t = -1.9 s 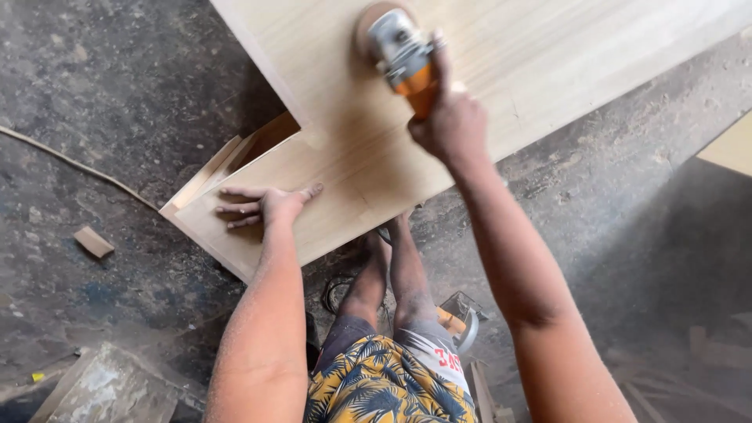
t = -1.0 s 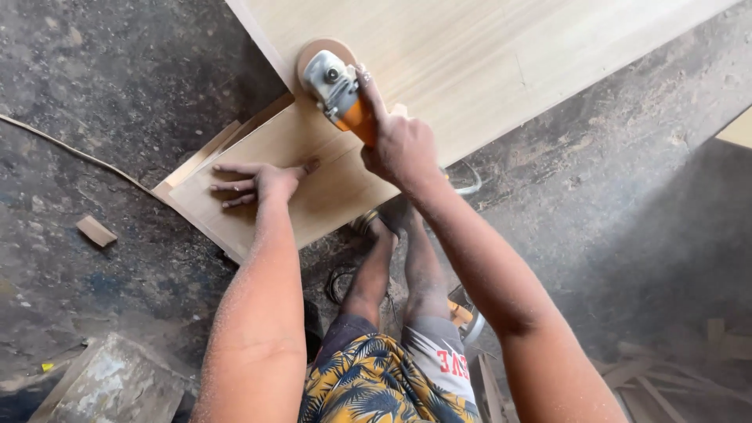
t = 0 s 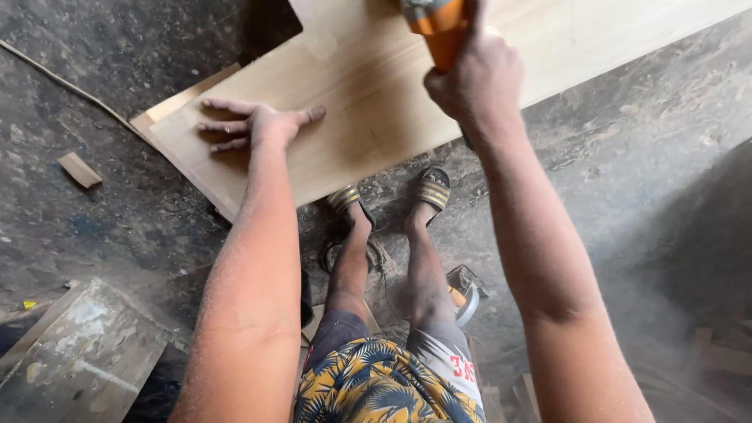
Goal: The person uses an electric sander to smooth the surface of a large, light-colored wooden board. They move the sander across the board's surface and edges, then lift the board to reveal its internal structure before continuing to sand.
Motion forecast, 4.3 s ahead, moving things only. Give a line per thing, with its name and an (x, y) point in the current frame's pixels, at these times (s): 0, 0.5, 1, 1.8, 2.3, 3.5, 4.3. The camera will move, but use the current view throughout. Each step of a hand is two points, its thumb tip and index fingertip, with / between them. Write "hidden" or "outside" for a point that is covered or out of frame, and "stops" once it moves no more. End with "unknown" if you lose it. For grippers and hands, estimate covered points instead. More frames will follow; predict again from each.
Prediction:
orange electric disc sander: (442, 26) (379, 86) (554, 48) (399, 129) (585, 88) (451, 160) (521, 192)
left hand: (322, 101)/(202, 109) (323, 190)/(220, 162) (325, 184)/(235, 171) (325, 183)/(227, 163) (319, 186)/(226, 161) (320, 188)/(225, 164) (331, 196)/(236, 168)
right hand: (449, 70)/(475, 6) (394, 137)/(402, 62) (540, 92)/(596, 24) (411, 172)/(422, 115) (563, 116)/(613, 86) (456, 186)/(487, 134) (491, 215)/(573, 166)

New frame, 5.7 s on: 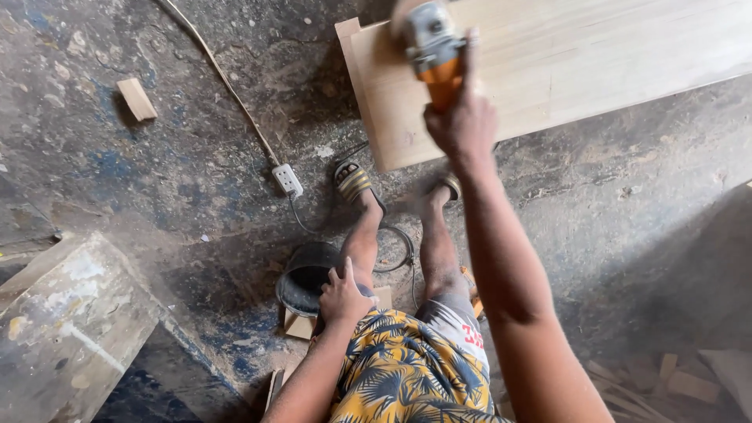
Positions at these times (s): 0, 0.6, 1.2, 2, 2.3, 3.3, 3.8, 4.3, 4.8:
orange electric disc sander: (438, 66) (401, 75) (503, 51) (478, 85) (564, 57) (537, 57) (408, 101) (507, 94) (435, 111)
right hand: (441, 112)/(478, 35) (417, 106)/(435, 36) (490, 91)/(540, 30) (480, 121)/(515, 48) (548, 94)/(596, 53) (524, 86)/(559, 60) (427, 134)/(442, 72) (500, 134)/(549, 69) (441, 148)/(468, 89)

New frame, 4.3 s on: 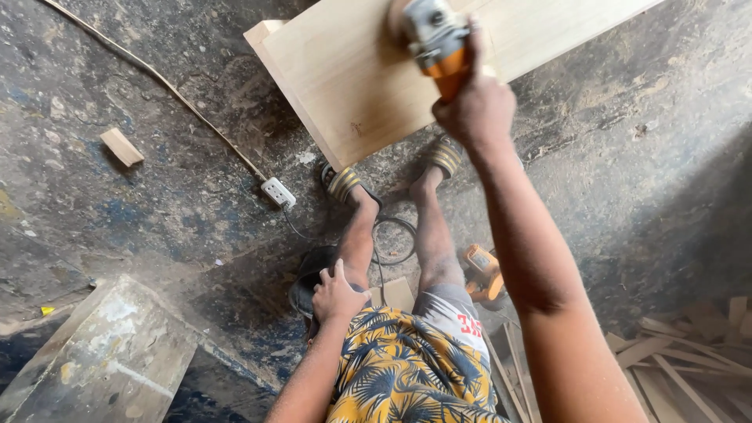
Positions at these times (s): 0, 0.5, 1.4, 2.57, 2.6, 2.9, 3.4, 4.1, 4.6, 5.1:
orange electric disc sander: (444, 59) (373, 95) (510, 56) (519, 46) (523, 45) (476, 71) (523, 109) (510, 96) (472, 111) (531, 82)
left hand: (371, 293)/(338, 260) (369, 291)/(337, 260) (368, 289)/(339, 257) (372, 289)/(341, 256) (372, 289)/(341, 256) (374, 289)/(343, 257) (383, 289)/(351, 257) (389, 287)/(356, 256) stops
right hand: (450, 102)/(479, 20) (392, 131)/(397, 64) (504, 97)/(549, 21) (513, 78)/(542, 41) (516, 77)/(547, 42) (479, 110)/(505, 44) (519, 137)/(559, 78) (516, 127)/(543, 62) (485, 136)/(505, 77) (530, 111)/(562, 60)

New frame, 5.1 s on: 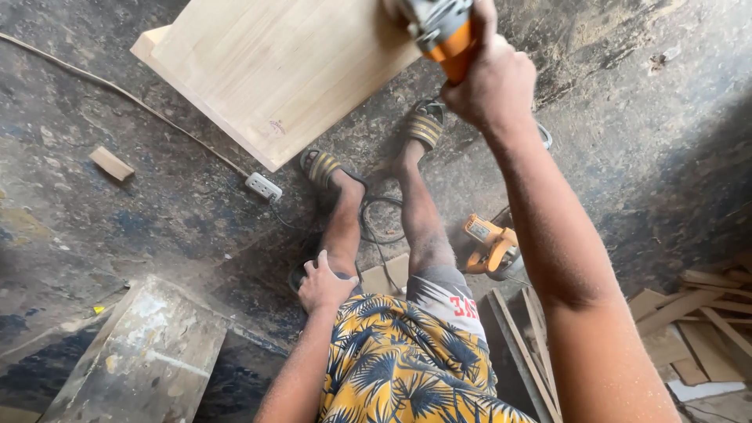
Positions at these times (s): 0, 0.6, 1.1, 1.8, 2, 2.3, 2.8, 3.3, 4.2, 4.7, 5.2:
orange electric disc sander: (450, 43) (337, 117) (342, 135) (304, 157) (334, 119) (311, 149) (339, 103) (336, 135) (357, 140) (313, 149) (308, 155)
left hand: (357, 278)/(322, 250) (345, 279)/(312, 251) (335, 280)/(308, 253) (330, 282)/(304, 255) (330, 283)/(304, 256) (330, 281)/(304, 256) (326, 280)/(301, 252) (326, 279)/(301, 251) (326, 277)/(301, 249) stops
right hand: (459, 77)/(478, 12) (361, 142)/(354, 85) (353, 167)/(357, 107) (329, 166)/(312, 121) (354, 145)/(343, 86) (331, 167)/(320, 117) (359, 130)/(346, 73) (356, 156)/(348, 109) (357, 170)/(374, 114) (337, 164)/(325, 116) (329, 172)/(320, 124)

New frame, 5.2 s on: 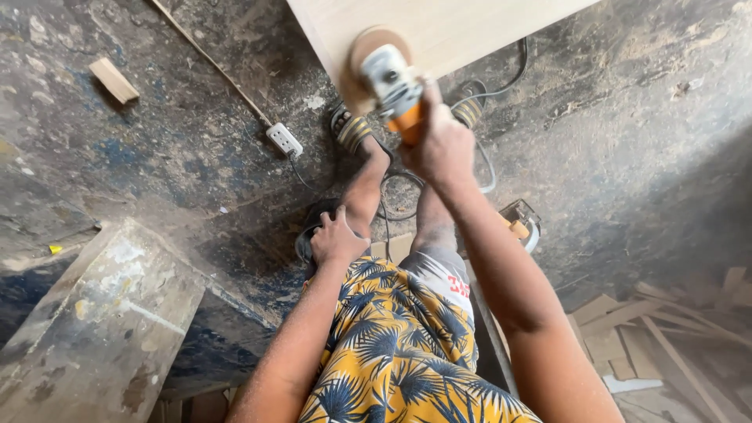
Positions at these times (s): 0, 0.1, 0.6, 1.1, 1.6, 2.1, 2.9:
orange electric disc sander: (401, 108) (383, 115) (399, 85) outside outside (469, 106) (742, 174)
left hand: (366, 238)/(342, 207) (369, 238)/(342, 208) (366, 237)/(339, 205) (369, 238)/(341, 205) (370, 239)/(341, 208) (375, 243)/(349, 215) (573, 285)/(622, 286)
right hand: (413, 131)/(429, 76) (402, 141)/(408, 79) (419, 115)/(423, 50) (430, 19)/outside (444, 47)/outside (469, 147)/(502, 82) (696, 199)/(729, 168)

